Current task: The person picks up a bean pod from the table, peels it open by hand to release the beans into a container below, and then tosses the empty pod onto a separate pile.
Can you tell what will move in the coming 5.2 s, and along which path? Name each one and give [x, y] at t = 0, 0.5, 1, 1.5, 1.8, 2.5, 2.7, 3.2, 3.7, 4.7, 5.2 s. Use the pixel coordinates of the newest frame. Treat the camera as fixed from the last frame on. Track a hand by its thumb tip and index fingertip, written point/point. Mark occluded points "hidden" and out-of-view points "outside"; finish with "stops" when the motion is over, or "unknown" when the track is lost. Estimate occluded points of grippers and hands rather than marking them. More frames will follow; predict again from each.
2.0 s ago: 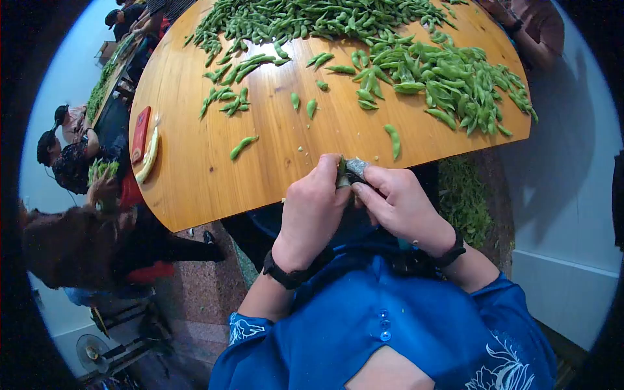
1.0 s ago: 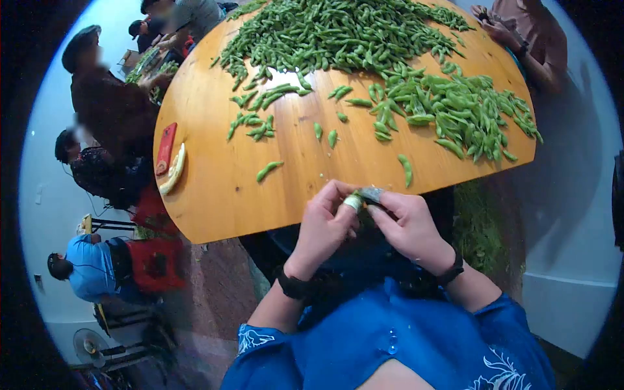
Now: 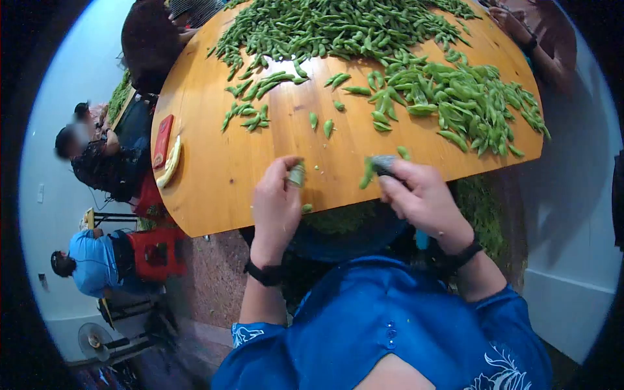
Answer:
small knife with turquoise handle: [419, 234] [416, 240] hidden hidden hidden hidden hidden [459, 208] [426, 234] [411, 242] [408, 235]
plump green bean pod: [367, 174] [361, 181] [379, 162] [390, 157] [407, 145] [433, 134] [434, 133] [428, 137] [410, 131] stops
long curved green bean pod: [298, 166] [352, 175] [354, 175] [358, 176] [356, 173] [357, 173] [357, 174] [358, 172] [360, 174] [360, 181] [347, 172]
left hand: [294, 173]/[298, 163] [349, 186]/[352, 162] [344, 188]/[346, 163] [359, 186]/[355, 158] [358, 185]/[354, 156] [364, 182]/[360, 155] [363, 183]/[358, 156] [363, 183]/[358, 157] [361, 188]/[358, 155] [354, 196]/[364, 166] [341, 178]/[352, 159]
right hand: [386, 180]/[376, 168] [376, 186]/[370, 183] [391, 176]/[391, 167] [402, 169]/[398, 155] [417, 157]/[414, 142] [442, 144]/[440, 129] [446, 146]/[444, 142] [440, 142]/[440, 138] [388, 185]/[378, 185] [373, 193]/[366, 197] [366, 179]/[354, 183]

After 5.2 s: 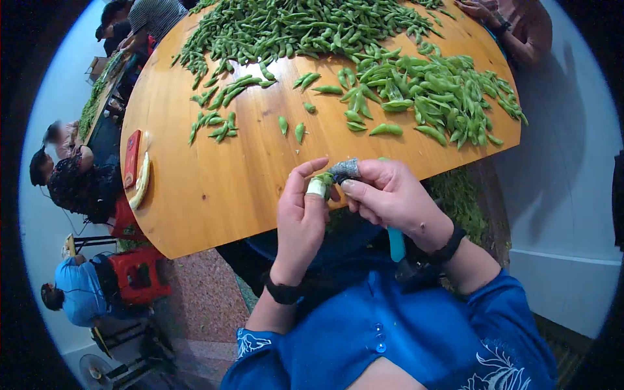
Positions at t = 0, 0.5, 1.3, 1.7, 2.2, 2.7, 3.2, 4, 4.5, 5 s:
small knife with turquoise handle: [396, 240] [390, 245] [400, 254] [408, 246] [406, 252] [402, 254] [412, 224] [464, 204] [408, 236] [401, 245]
long curved green bean pod: [325, 179] [330, 182] [315, 180] [335, 179] [345, 193] [336, 195] [372, 150] [442, 150] stops
short green bean pod: [299, 132] [299, 132] [299, 132] [299, 132] [299, 132] [299, 132] [299, 132] [301, 131] [340, 165] [344, 179]
left hand: [319, 186]/[329, 165] [327, 183]/[327, 165] [331, 189]/[322, 159] [339, 196]/[330, 159] [345, 204]/[344, 175] [344, 199]/[348, 177] [304, 204]/[315, 187] [306, 138]/[298, 130] [340, 170]/[346, 160] [338, 187]/[345, 170]
right hand: [345, 185]/[333, 191] [346, 192]/[330, 187] [362, 181]/[350, 187] [360, 194]/[351, 200] [360, 204]/[353, 209] [358, 206]/[346, 205] [390, 161]/[380, 146] [460, 138]/[455, 128] [367, 181]/[355, 187] [361, 189]/[354, 197]

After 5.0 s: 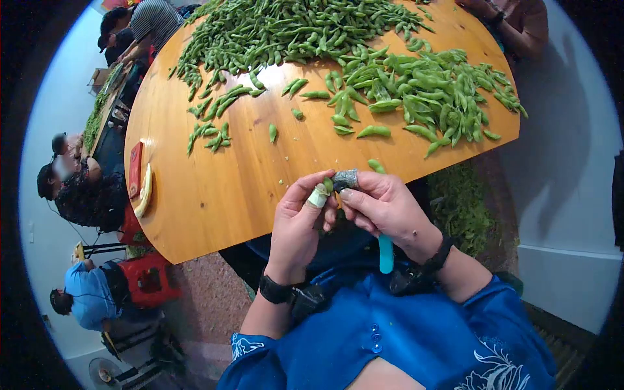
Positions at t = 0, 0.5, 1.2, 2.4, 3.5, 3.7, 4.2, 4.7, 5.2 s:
small knife with turquoise handle: [385, 250] [389, 259] hidden [399, 234] [399, 265] [396, 267] [393, 270] [385, 257] [376, 243]
short green bean pod: [329, 184] [334, 200] [319, 197] hidden [342, 165] stops
short green bean pod: [273, 133] [273, 133] [273, 133] [331, 162] [346, 202] [344, 204] [335, 209] [323, 204] [325, 167]
left hand: [322, 192]/[330, 175] [327, 209]/[328, 175] [307, 198]/[324, 180] [332, 174]/[339, 157] [339, 214]/[344, 193] [335, 215]/[343, 195] [335, 222]/[334, 200] [317, 214]/[326, 192] [275, 209]/[287, 193]
right hand: [343, 194]/[336, 202] [345, 211]/[339, 205] [340, 212]/[335, 205] [353, 176]/[350, 191] [361, 214]/[353, 222] [361, 213]/[351, 218] [352, 223]/[339, 216] [343, 217]/[333, 203] [343, 182]/[331, 169]

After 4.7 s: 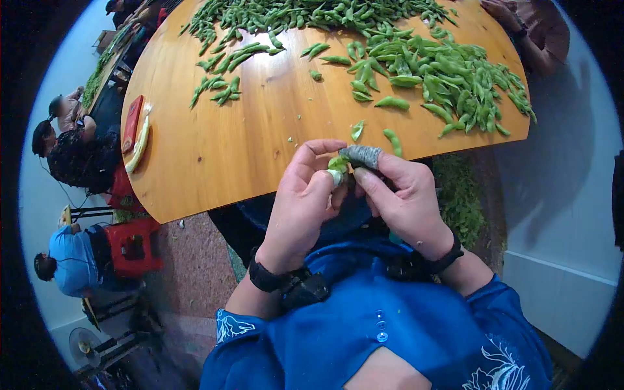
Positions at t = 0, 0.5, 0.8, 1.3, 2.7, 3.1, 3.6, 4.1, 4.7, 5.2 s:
small knife with turquoise handle: [399, 226] [392, 209] [417, 198] [427, 198] [450, 171] stops
short green bean pod: [338, 163] [347, 124] [385, 117] [396, 118] [410, 96] stops
left hand: [332, 171]/[344, 149] [285, 161]/[301, 146] [297, 187]/[301, 177] [309, 184]/[316, 164] [354, 190]/[355, 172] [333, 191]/[334, 175] [335, 190]/[336, 176] [302, 187]/[305, 175] [318, 198]/[321, 186] [298, 203]/[302, 192]
right hand: [360, 177]/[350, 162] [365, 140]/[354, 125] [398, 130]/[389, 120] [408, 133]/[401, 120] [432, 110]/[425, 104] [433, 110]/[426, 103] [432, 109]/[425, 103] [438, 108]/[429, 96] [438, 107]/[428, 103] [442, 108]/[432, 101]

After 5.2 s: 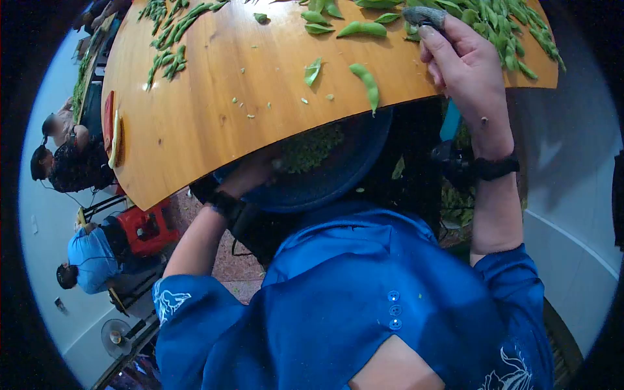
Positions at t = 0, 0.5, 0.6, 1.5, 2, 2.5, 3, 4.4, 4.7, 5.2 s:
small knife with turquoise handle: [451, 121] [501, 128] [525, 150] [496, 224] [472, 212] [432, 194] [369, 168] [322, 181] [306, 177] hidden
slender green bean pod: [369, 85] [369, 85] [369, 85] [369, 85] [369, 85] [439, 37] [400, 45] stops
small green bean pod: outside outside outside outside outside [266, 19] [279, 61] [265, 86] [265, 67] [265, 81]
left hand: [276, 165]/[282, 150] [364, 193]/[374, 183] [450, 210]/[468, 189] [366, 199]/[366, 195] [220, 152]/[215, 145] outside [265, 84]/[272, 37] [231, 95]/[251, 73] [228, 88]/[238, 63] [228, 85]/[235, 55]
right hand: [430, 27]/[415, 19] [532, 32]/[520, 44] [568, 64]/[558, 76] [506, 158]/[498, 134] [370, 122]/[359, 100] [425, 53]/[417, 41] [289, 74]/[283, 91] [265, 93]/[252, 76] [266, 78]/[255, 56] [245, 98]/[257, 91]

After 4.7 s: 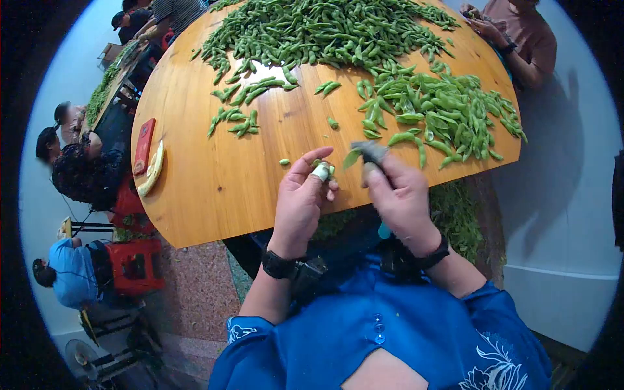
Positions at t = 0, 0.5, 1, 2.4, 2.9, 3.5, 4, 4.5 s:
small knife with turquoise handle: [384, 229] hidden hidden [423, 200] [436, 199] [433, 200] [427, 207] [410, 234]
small green bean pod: [351, 159] [340, 167] [330, 169] [401, 142] [410, 139] [418, 136] hidden hidden
small green bean pod: [331, 88] [331, 88] [331, 88] [331, 88] [331, 88] [333, 91] [363, 141] [355, 173]
left hand: [324, 166]/[328, 149] [328, 165]/[330, 144] [327, 170]/[334, 150] [334, 160]/[342, 147] [332, 240]/[344, 230] [330, 91]/[331, 86] [360, 150]/[364, 143] [347, 187]/[357, 154]
right hand: [367, 171]/[359, 154] [343, 178]/[346, 174] [339, 182]/[349, 176] [406, 148]/[409, 154] [417, 142]/[412, 136] [422, 146]/[413, 135] [397, 150]/[380, 142] [368, 184]/[367, 197]

